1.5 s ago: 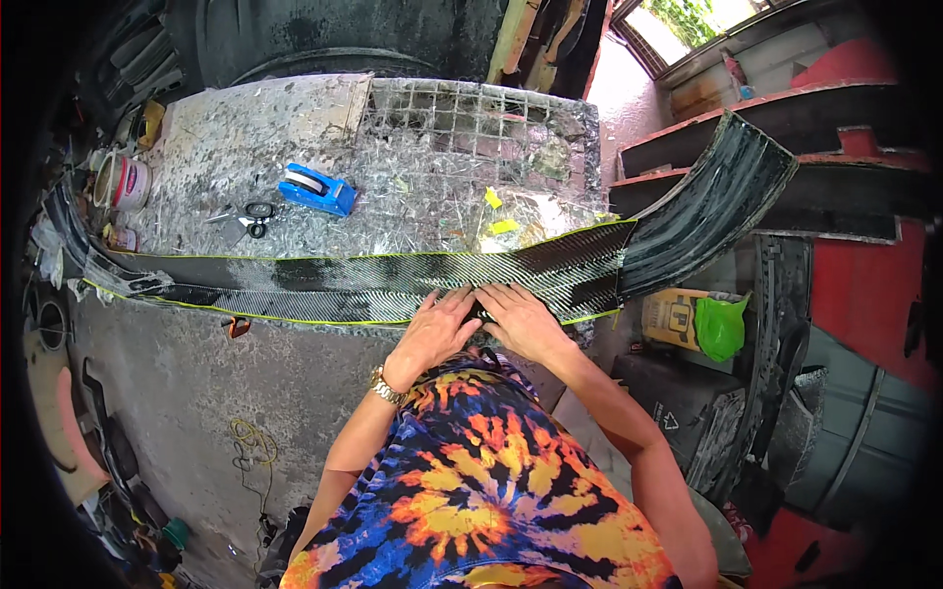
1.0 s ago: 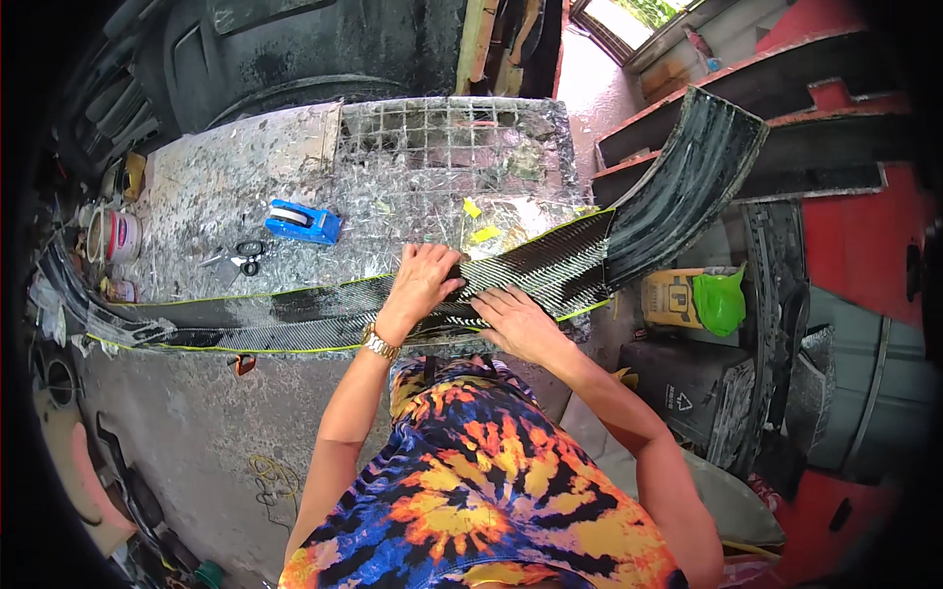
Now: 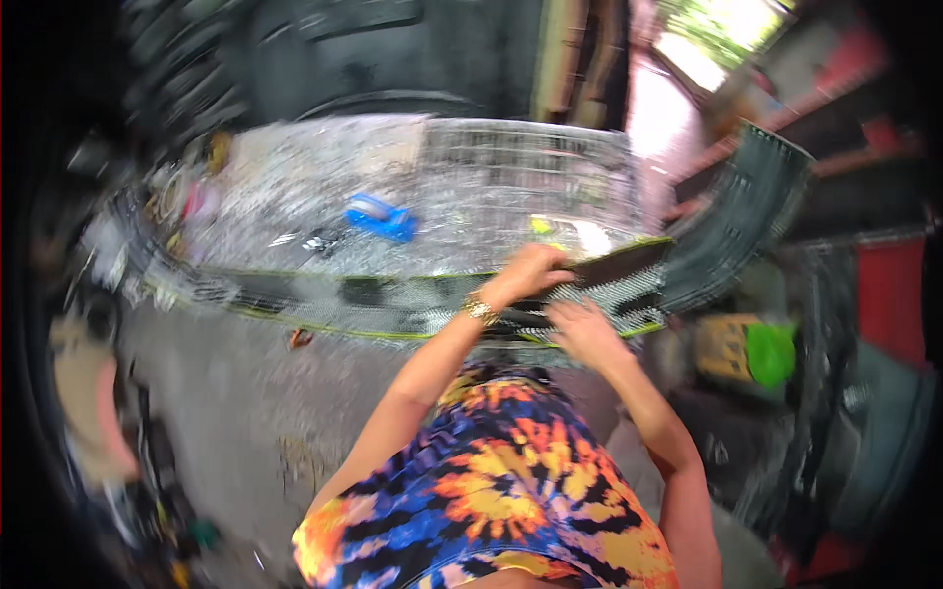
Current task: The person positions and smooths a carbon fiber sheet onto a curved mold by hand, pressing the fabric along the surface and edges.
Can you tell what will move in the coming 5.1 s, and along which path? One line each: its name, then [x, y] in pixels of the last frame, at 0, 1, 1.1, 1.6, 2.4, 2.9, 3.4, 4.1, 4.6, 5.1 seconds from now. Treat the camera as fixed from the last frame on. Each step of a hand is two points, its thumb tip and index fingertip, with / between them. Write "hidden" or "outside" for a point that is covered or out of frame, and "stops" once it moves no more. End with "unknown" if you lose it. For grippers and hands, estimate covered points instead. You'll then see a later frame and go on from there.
carbon fiber sheet with yellow edges: [442, 302] [468, 311] [464, 310] [466, 309] [471, 312] [467, 308] [458, 305] stops
left hand: [566, 279]/[561, 266] [505, 275]/[503, 263] [504, 276]/[502, 266] [502, 271]/[498, 264] [521, 277]/[516, 266] [518, 281]/[537, 257] [493, 312]/[533, 299] [492, 312]/[538, 301] stops
right hand: [550, 337]/[549, 312] [566, 278]/[562, 254] [554, 277]/[550, 255] [545, 270]/[552, 264] [553, 269]/[555, 246] [561, 277]/[562, 254] [546, 277]/[556, 266] [547, 338]/[529, 358] [538, 326]/[523, 344] [543, 352]/[550, 335]

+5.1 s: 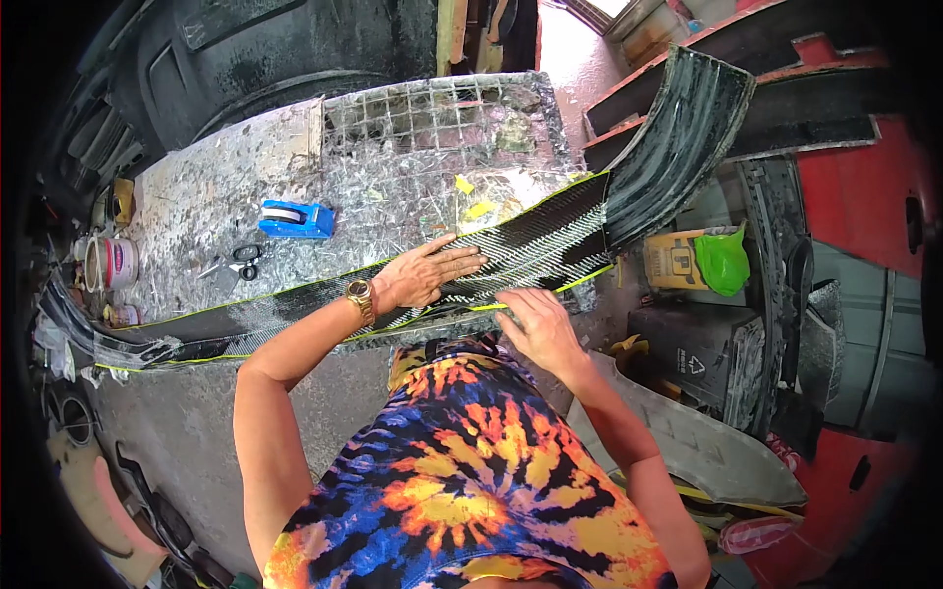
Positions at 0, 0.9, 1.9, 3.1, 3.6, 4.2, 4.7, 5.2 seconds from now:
carbon fiber sheet with yellow edges: [395, 292] [393, 294] [391, 291] [362, 270] [353, 271] stops
left hand: [436, 286]/[483, 263] [454, 322]/[453, 280] [448, 322]/[443, 279] [444, 303]/[424, 271] [510, 354]/[503, 352] [545, 361]/[537, 355] [540, 364]/[537, 356] [447, 383]/[460, 386]
right hand: [499, 317]/[502, 297] [476, 307]/[470, 276] [501, 300]/[497, 270] [544, 255]/[547, 231] [528, 391]/[522, 373] [509, 391]/[505, 378] [517, 356]/[504, 363] [537, 345]/[531, 350]

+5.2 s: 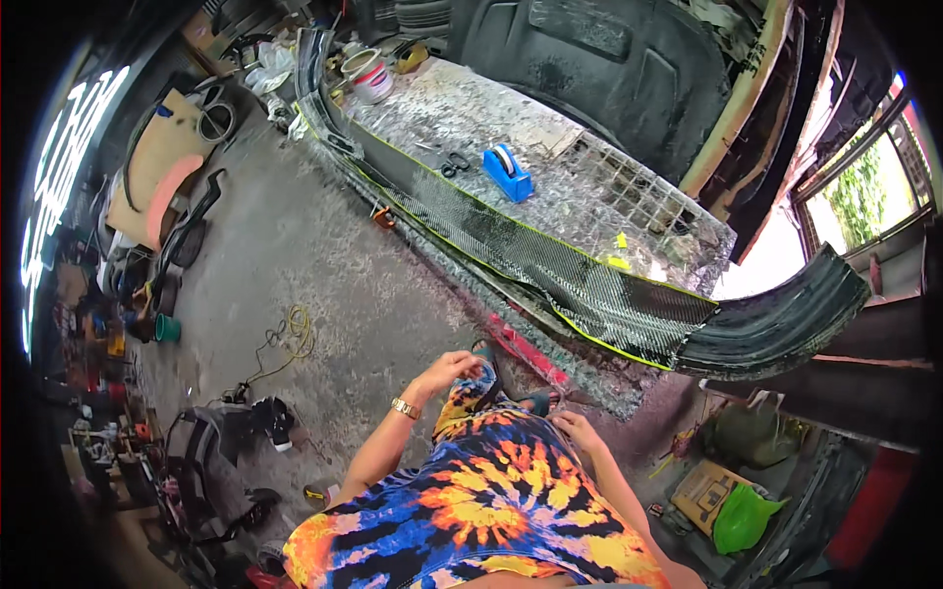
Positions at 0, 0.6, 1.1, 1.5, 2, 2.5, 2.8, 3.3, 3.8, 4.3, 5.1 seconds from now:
left hand: [474, 361]/[479, 376] [404, 385]/[404, 389] [416, 339]/[410, 353] [384, 329]/[385, 340] [361, 336]/[361, 345] [358, 302]/[359, 308] [362, 305]/[362, 312] [367, 294]/[368, 301] stops
right hand: [554, 420]/[547, 421] [561, 424]/[560, 442] [474, 397]/[476, 409] [493, 187]/[494, 195] [535, 188]/[539, 191] [524, 206]/[528, 202] [521, 206]/[528, 204] [526, 204]/[529, 209] [523, 194]/[524, 198] [541, 215]/[545, 216] [546, 213]/[549, 218]

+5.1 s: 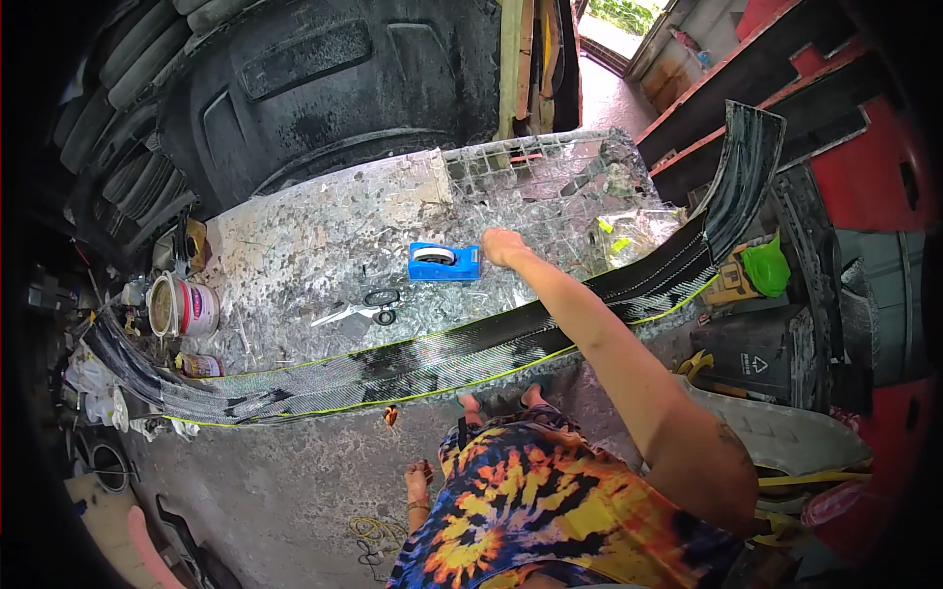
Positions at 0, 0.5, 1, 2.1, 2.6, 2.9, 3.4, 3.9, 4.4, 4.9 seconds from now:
carbon fiber sheet with yellow edges: [469, 350] [469, 350] [469, 350] [469, 350] [516, 315] [519, 320] [524, 318] [533, 317] stops
left hand: [419, 459]/[425, 461] [422, 454]/[428, 456] [420, 438]/[424, 440] [552, 407]/[547, 408] [633, 331]/[640, 289] [629, 334]/[651, 293] [649, 331]/[660, 291] [667, 300]/[664, 266] [661, 287]/[664, 264] [659, 286]/[664, 264]
right hand: [486, 248]/[489, 248] [515, 236]/[515, 239] [568, 192]/[565, 193] [666, 340]/[662, 342] [693, 316]/[691, 294] [684, 300]/[671, 288] [689, 293]/[679, 283] [688, 298]/[681, 279] [676, 275]/[669, 261] [677, 274]/[671, 261]

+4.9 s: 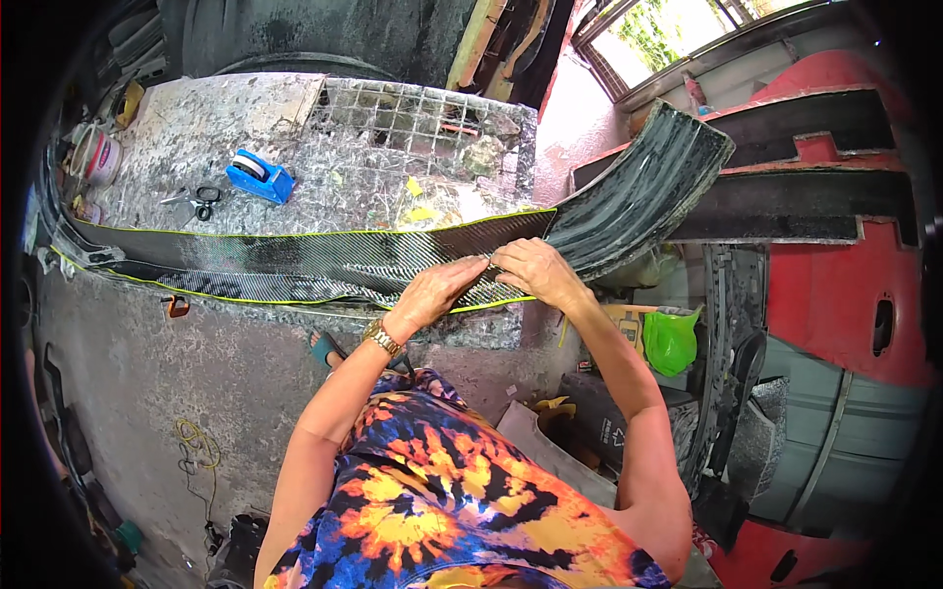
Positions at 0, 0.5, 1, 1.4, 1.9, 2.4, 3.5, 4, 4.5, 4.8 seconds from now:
carbon fiber sheet with yellow edges: [327, 268] [328, 267] [324, 267] [326, 263] [308, 272] stops
strip of clear tape: hidden hidden hidden hidden hidden hidden hidden [304, 175] [332, 192] [337, 197]
left hand: [468, 284]/[485, 261] [467, 308]/[486, 279] [469, 324]/[490, 284] [427, 353]/[437, 319] [365, 390]/[378, 386] [383, 349]/[363, 355] [233, 333]/[240, 332] [224, 275]/[230, 273] [287, 179]/[290, 175] [315, 189]/[317, 184]
right hand: [499, 280]/[497, 261] [499, 278]/[496, 260] [499, 279]/[497, 261] [499, 274]/[496, 256] [556, 280]/[551, 300] [434, 356]/[434, 360] [290, 171]/[294, 172] [296, 181]/[305, 179] [346, 205]/[354, 206] [345, 207]/[353, 208]

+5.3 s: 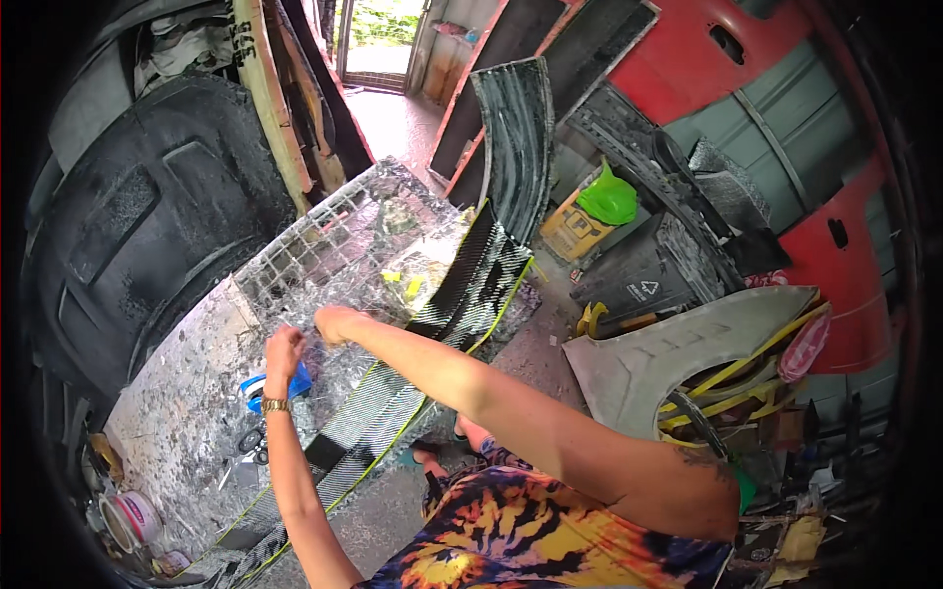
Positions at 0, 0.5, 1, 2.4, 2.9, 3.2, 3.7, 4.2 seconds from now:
strip of clear tape: [309, 333] [458, 362] [525, 319] [497, 278] [497, 281] [500, 278] stops
left hand: [304, 348]/[300, 345] [431, 384]/[430, 374] [507, 342]/[506, 333] [467, 292]/[462, 293] [468, 291]/[459, 295] [475, 288]/[463, 292] [482, 282]/[467, 292] [482, 283]/[466, 292]
right hand: [331, 343]/[334, 337] [493, 354]/[488, 347] [550, 300]/[542, 298] [527, 273]/[525, 261] [520, 274]/[521, 258] stops

